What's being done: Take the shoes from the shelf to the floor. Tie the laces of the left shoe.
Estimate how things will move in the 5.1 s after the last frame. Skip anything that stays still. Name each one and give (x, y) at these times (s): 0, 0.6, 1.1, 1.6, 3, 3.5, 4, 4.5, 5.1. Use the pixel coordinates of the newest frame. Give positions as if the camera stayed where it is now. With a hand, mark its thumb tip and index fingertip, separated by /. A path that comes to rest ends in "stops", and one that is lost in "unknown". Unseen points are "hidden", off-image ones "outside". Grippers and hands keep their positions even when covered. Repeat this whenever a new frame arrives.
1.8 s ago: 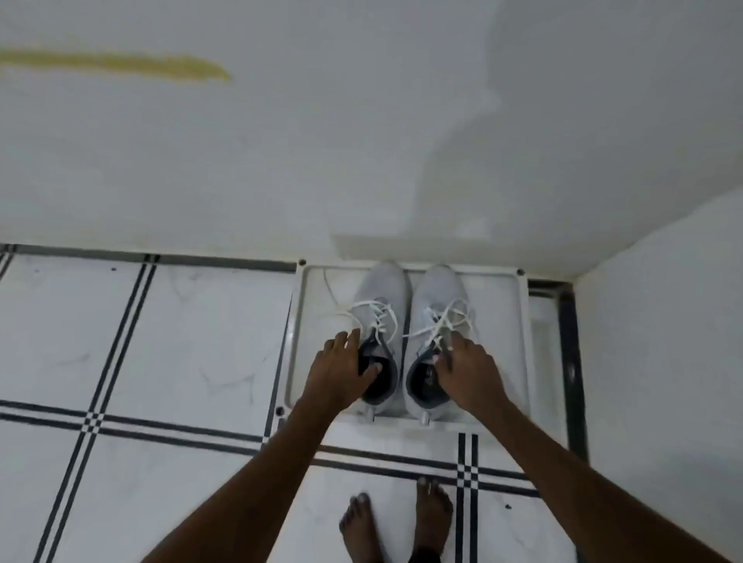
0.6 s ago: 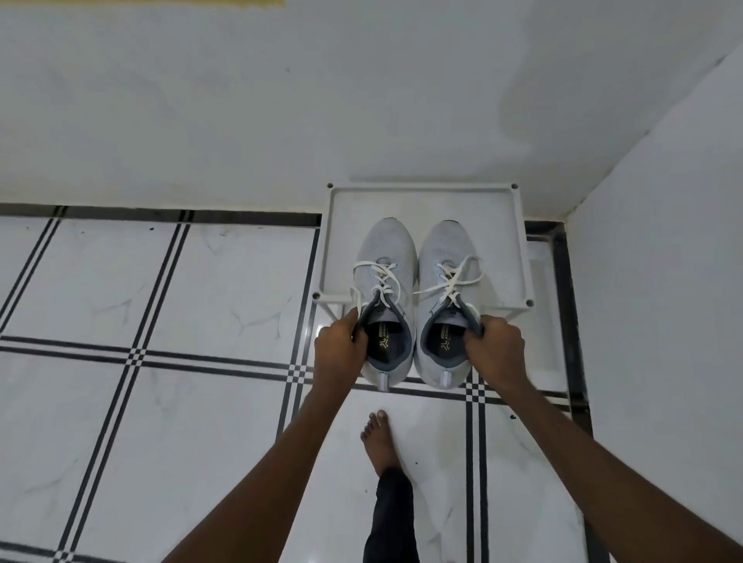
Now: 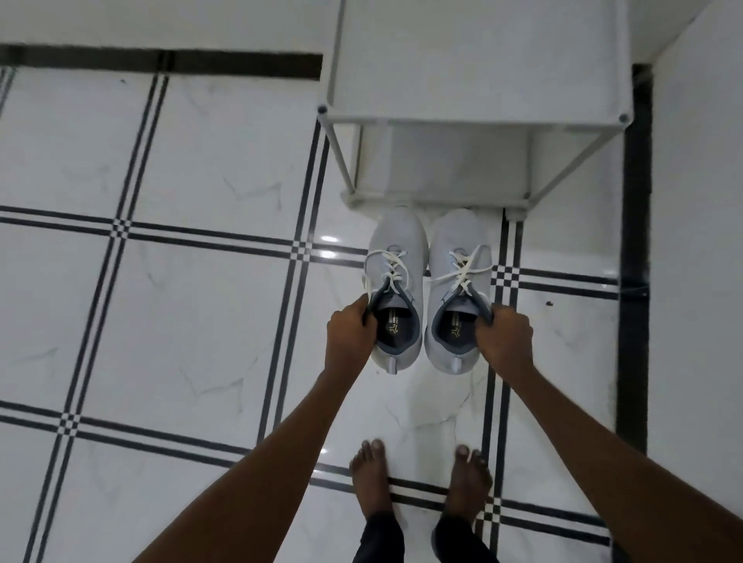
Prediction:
grey sneaker with white laces: (395, 290) (373, 288) (357, 288) (357, 290) (348, 297) (347, 296) (343, 301) (343, 302) (346, 296)
grey sneaker with white laces: (457, 290) (436, 289) stops
left hand: (363, 318)/(370, 319) (351, 309)/(357, 305) (343, 284)/(339, 302) (302, 281)/(307, 285) (322, 287)/(308, 300) (321, 266)/(329, 266) (339, 260)/(340, 274) (327, 268)/(334, 265) (315, 293)/(304, 289)
right hand: (485, 319)/(487, 326) (443, 312)/(453, 309) (362, 277)/(361, 281) (395, 260)/(386, 265) (376, 274)/(382, 284) (361, 263)/(360, 259) (346, 262)/(343, 260) (337, 272)/(330, 271) (374, 269)/(370, 264)

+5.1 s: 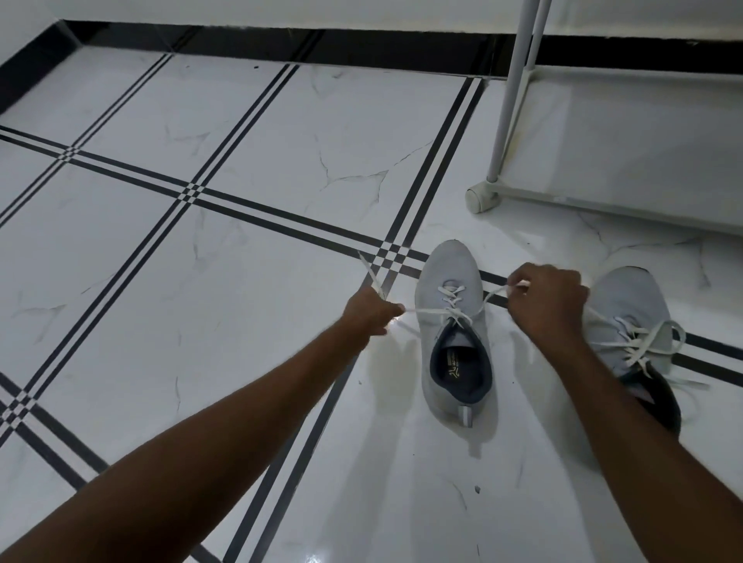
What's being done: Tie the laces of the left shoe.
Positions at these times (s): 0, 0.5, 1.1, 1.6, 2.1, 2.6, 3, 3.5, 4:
left hand: (404, 310)/(385, 302) (430, 320)/(433, 320) (384, 344)/(382, 348) (442, 293)/(447, 298) (446, 310)/(456, 301) (451, 305)/(458, 311) (455, 313)/(450, 319) (454, 318)/(450, 317) (416, 322)/(411, 325)
right hand: (516, 292)/(510, 284) (495, 325)/(485, 321) (516, 346)/(504, 344) (468, 312)/(461, 310) (459, 305)/(446, 298) (458, 306)/(451, 293) (462, 314)/(463, 307) (466, 317)/(455, 318) (502, 318)/(494, 321)

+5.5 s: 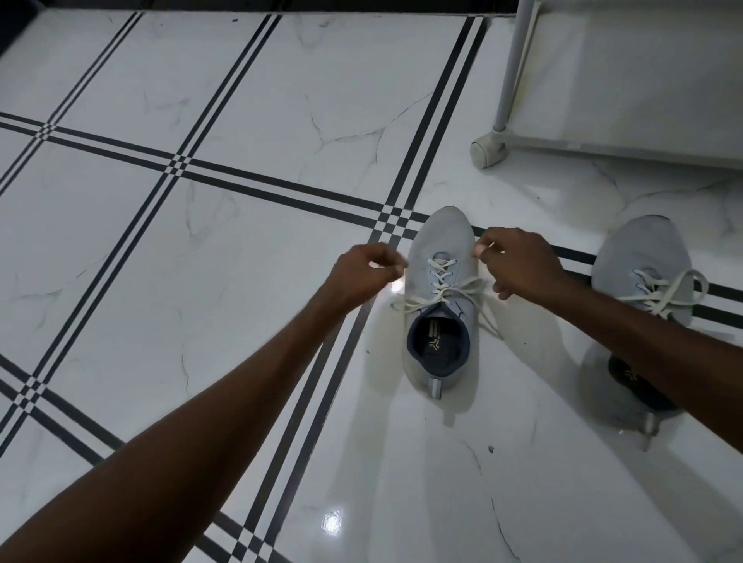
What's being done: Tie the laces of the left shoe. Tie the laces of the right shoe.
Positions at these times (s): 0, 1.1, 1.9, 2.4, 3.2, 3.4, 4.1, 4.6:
grey sneaker with white laces: (642, 313) (675, 325) (686, 317) (666, 319) (673, 320) (681, 322) (697, 322) (681, 320)
left hand: (400, 269)/(403, 266) (658, 319)/(649, 302) (611, 237)/(616, 260) (548, 253)/(559, 267) (614, 226)/(628, 245) (664, 250)/(664, 256) (667, 253)/(675, 247) (613, 251)/(628, 258)
right hand: (483, 249)/(478, 259) (707, 330)/(697, 326) outside (709, 325)/(719, 343) (723, 299)/(694, 296) (731, 272)/(710, 262) (682, 269)/(658, 266) outside

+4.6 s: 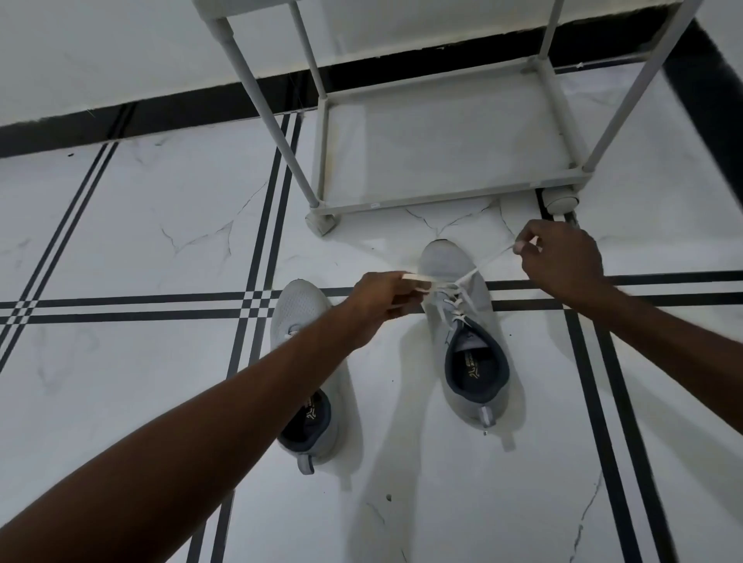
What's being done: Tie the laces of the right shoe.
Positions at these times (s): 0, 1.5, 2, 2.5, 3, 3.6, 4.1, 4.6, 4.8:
left hand: (413, 287)/(426, 288) (420, 331)/(434, 333) (413, 339)/(419, 339) (420, 295)/(426, 296) (447, 294)/(461, 289) (449, 295)/(460, 286) (449, 298)/(458, 290) (447, 296)/(457, 288) (453, 296)/(457, 288)
right hand: (522, 248)/(516, 252) (501, 326)/(493, 324) (524, 333)/(499, 330) (495, 313)/(493, 323) (475, 288)/(471, 302) (485, 327)/(472, 310) (489, 311)/(505, 337) (485, 287)/(479, 294) (472, 292)/(463, 291)

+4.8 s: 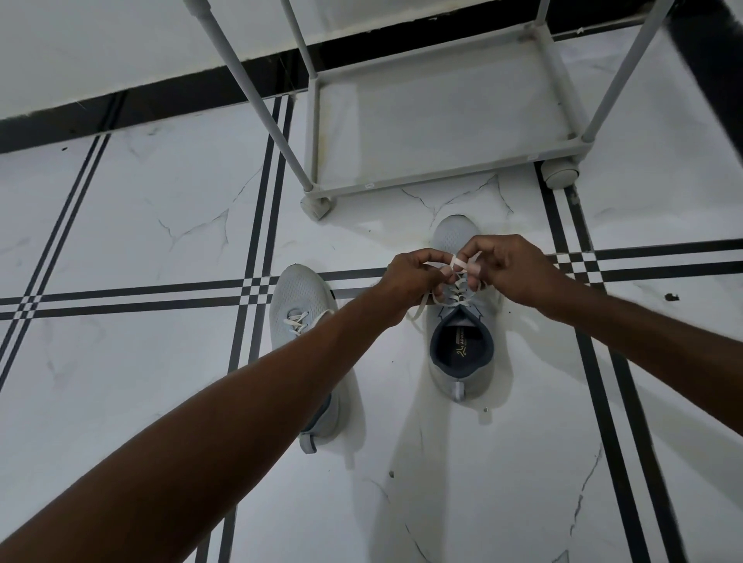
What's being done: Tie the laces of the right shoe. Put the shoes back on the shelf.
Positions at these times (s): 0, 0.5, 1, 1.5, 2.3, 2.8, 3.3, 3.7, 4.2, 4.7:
grey sneaker with white laces: (304, 352) (304, 352) (304, 352) (304, 352) (304, 352) (304, 352) (304, 352) (304, 352) (316, 339) (276, 303)
grey sneaker with white laces: (461, 308) (461, 307) (460, 304) (467, 305) (453, 303) (452, 305) (451, 309) (444, 310) (419, 317) (404, 294)
left hand: (449, 273)/(453, 266) (450, 275)/(462, 275) (459, 280)/(453, 286) (439, 305)/(437, 307) (425, 270)/(434, 285) (428, 295)/(427, 303) (426, 311)/(424, 314) (350, 287)/(339, 265) (320, 379)/(305, 345) (296, 361)/(300, 334)
right hand: (466, 268)/(458, 268) (467, 272)/(451, 257) (470, 278)/(463, 275) (493, 278)/(492, 272) (479, 249)/(470, 246) (481, 269)/(472, 260) (466, 259)/(457, 261) (449, 278)/(473, 254) (430, 349)/(438, 310) (434, 331)/(430, 275)

